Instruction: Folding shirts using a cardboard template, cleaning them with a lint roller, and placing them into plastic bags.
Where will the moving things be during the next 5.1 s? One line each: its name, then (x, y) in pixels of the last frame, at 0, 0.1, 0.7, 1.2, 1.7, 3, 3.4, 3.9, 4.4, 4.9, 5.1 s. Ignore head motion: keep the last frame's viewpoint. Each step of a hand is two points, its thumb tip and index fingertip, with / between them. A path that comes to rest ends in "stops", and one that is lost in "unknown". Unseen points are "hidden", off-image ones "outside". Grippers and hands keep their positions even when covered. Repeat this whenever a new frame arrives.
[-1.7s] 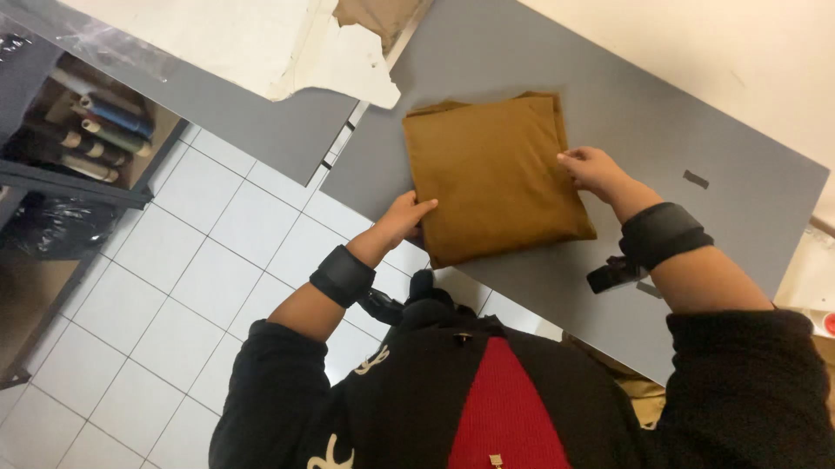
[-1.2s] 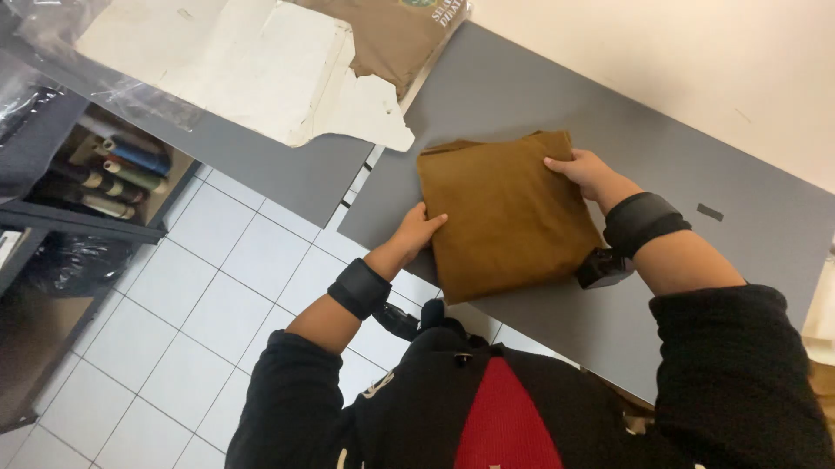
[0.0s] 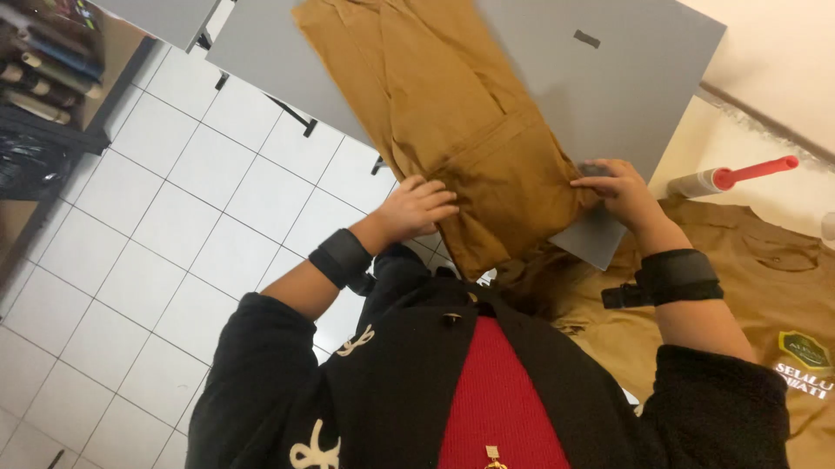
folded brown T-shirt with green logo: (444, 124) (444, 126) (446, 136) (435, 117) (479, 102) (478, 107) (483, 121) (486, 147) (494, 83) (504, 82) (500, 72)
left hand: (433, 226)/(452, 211) (425, 213)/(451, 182) (385, 98)/(378, 64) (378, 68)/(386, 15) (432, 155)/(422, 135) (430, 251)/(469, 205) (428, 218)/(462, 205) (428, 237)/(454, 215) (424, 20)/(425, 16) (454, 70)/(456, 7) (434, 153)/(469, 104)
right hand: (600, 191)/(574, 183) (599, 188)/(573, 182) (599, 210)/(573, 201) (576, 211)/(551, 205) (571, 130)/(573, 106) (564, 181)/(581, 138) (576, 206)/(559, 181) (606, 218)/(583, 206) (568, 45)/(581, 13) (571, 80)/(576, 70) (563, 101)/(583, 84)

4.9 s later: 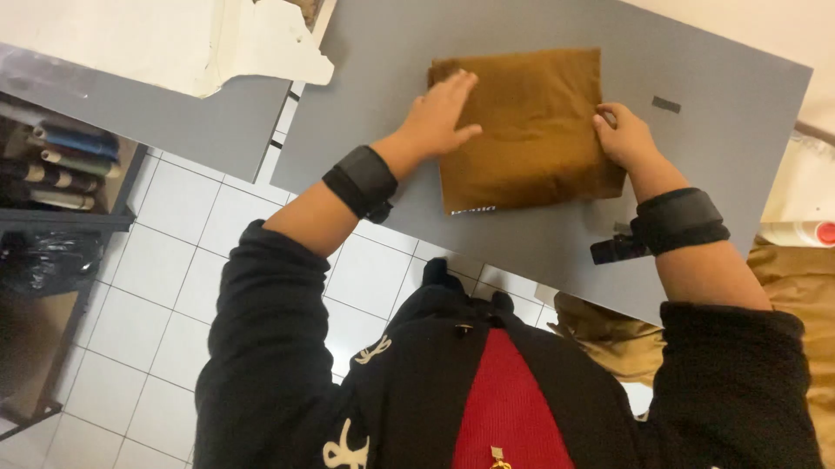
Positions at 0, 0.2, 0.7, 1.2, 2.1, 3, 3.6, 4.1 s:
folded brown T-shirt with green logo: (526, 130) (523, 126) (511, 163) (524, 180) (539, 178) (541, 169) (534, 150) (526, 140)
left hand: (477, 133)/(471, 74) (469, 219)/(498, 169) (432, 227)/(463, 204) (440, 232)/(447, 203) (452, 223)/(446, 209) (473, 214)/(467, 164) (487, 225)/(515, 204) (233, 192)/(221, 152)
right hand: (596, 119)/(599, 107) (594, 146)/(612, 126) (482, 265)/(490, 200) (504, 251)/(512, 213) (534, 259)/(511, 281) (582, 232)/(611, 208) (523, 226)/(532, 192) (524, 225)/(537, 190)

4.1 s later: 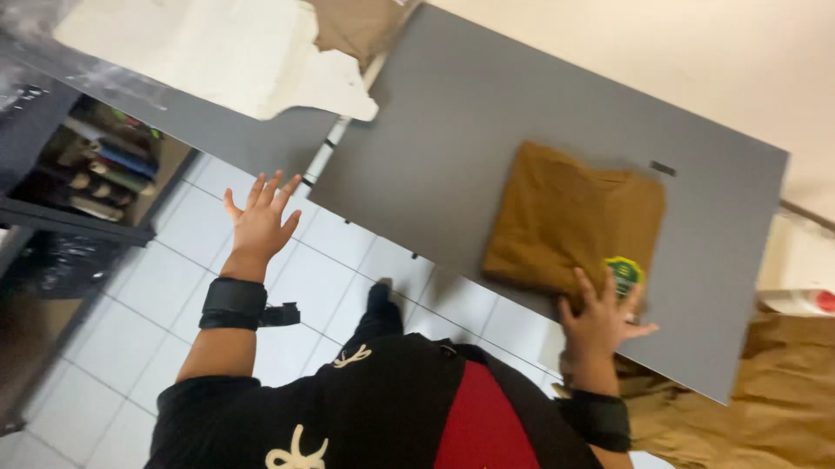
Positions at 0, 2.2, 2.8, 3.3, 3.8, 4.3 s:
folded brown T-shirt with green logo: (577, 224) (638, 224) (662, 234) (662, 246) (687, 274) (696, 288)
clear plastic bag: hidden hidden hidden (476, 75) (548, 187) (494, 182)
right hand: (562, 305)/(581, 274) (617, 310)/(651, 298) (648, 313)/(673, 313) (619, 294)/(651, 287) (680, 351)/(707, 332) (712, 371)/(735, 342)

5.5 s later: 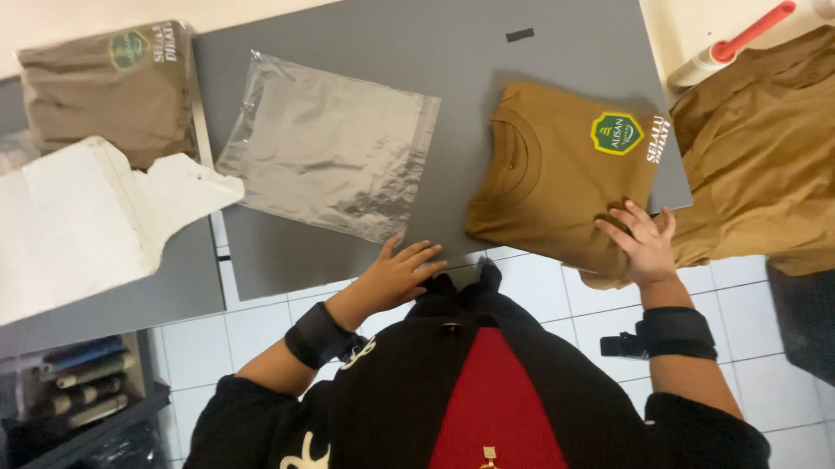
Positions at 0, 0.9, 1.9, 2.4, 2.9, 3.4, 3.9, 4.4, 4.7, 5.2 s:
folded brown T-shirt with green logo: (574, 176) (519, 189) (527, 161) (514, 162) (505, 197) (500, 188) (556, 183) (557, 213) (516, 196) (471, 192)
clear plastic bag: (333, 146) (333, 146) (333, 146) (333, 146) (333, 146) (333, 146) (293, 149) (337, 139) (347, 150) (388, 146)
left hand: (423, 290)/(444, 261) (453, 224)/(489, 225) (468, 153)/(460, 156) (464, 151)/(448, 148) (458, 174)/(448, 163) (464, 215)/(449, 171) (364, 190)/(354, 183) (364, 161)/(363, 158) (382, 161)/(381, 158) (418, 148)/(416, 145)
right hand: (586, 240)/(567, 220) (587, 210)/(565, 209) (586, 125)/(596, 124) (503, 136)/(503, 96) (499, 193)/(501, 178) (514, 188)/(504, 167) (561, 191)/(557, 164) (564, 220)/(565, 193) (539, 214)/(544, 185) (496, 218)/(496, 189)

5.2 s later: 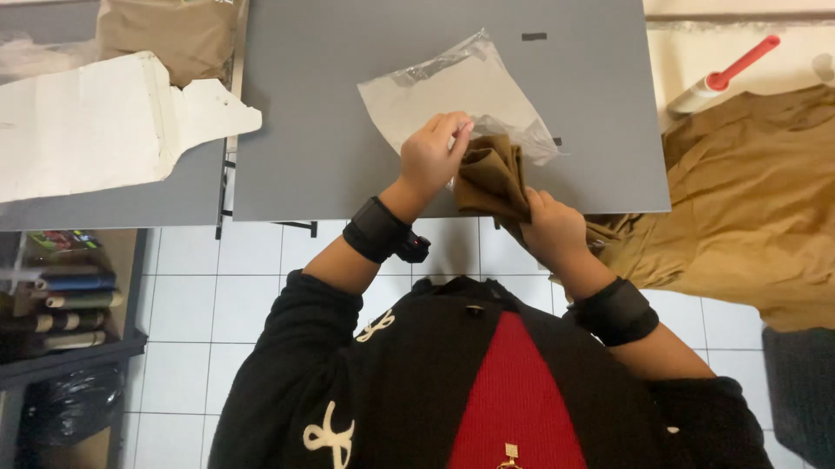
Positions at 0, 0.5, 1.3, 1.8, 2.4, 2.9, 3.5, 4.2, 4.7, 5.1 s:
folded brown T-shirt with green logo: (502, 189) (514, 172) (560, 132) (590, 116) (603, 98) (568, 119) (553, 128) (559, 122) (536, 124) (523, 118)
clear plastic bag: (457, 102) (481, 106) (586, 92) (528, 83) (539, 100) (492, 120) (484, 130) (462, 120) (442, 120) (448, 112)
left hand: (468, 128)/(467, 125) (508, 203)/(516, 198) (496, 175)/(499, 162) (470, 162)/(478, 131) (439, 165)/(447, 159) (455, 174)/(442, 131) (464, 170)/(451, 125) (507, 148)/(503, 142) (486, 166)/(499, 153) (425, 206)/(406, 157)
right hand: (522, 218)/(527, 189) (529, 194)/(537, 162) (574, 139)/(587, 113) (585, 109)/(570, 88) (611, 97)/(576, 82) (575, 109)/(548, 97) (562, 191)/(537, 171) (523, 195)/(493, 178) (496, 183)/(467, 165) (481, 186)/(449, 174)

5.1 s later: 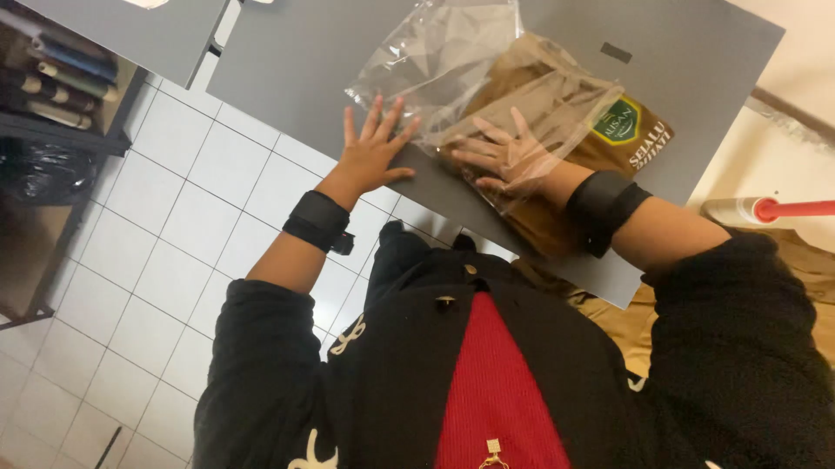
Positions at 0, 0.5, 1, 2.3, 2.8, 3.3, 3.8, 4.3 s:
folded brown T-shirt with green logo: (558, 141) (565, 173) (583, 173) (486, 190) (458, 186) (474, 166) (472, 166) (466, 164)
clear plastic bag: (483, 98) (507, 109) (512, 115) (550, 139) (554, 179) (564, 164) (565, 162) (566, 154)
left hand: (415, 180)/(420, 121) (417, 165)/(431, 131) (442, 202)/(466, 179) (408, 227)/(437, 221) (390, 191)/(420, 180) (459, 209)/(502, 209) (491, 231)/(529, 212) (459, 220)/(509, 216)
right hand: (480, 186)/(456, 158) (480, 205)/(462, 184) (492, 203)/(476, 173) (520, 260)/(533, 233) (460, 258)/(465, 246) (583, 246)/(598, 218) (588, 230)/(592, 225) (585, 226)/(593, 218)

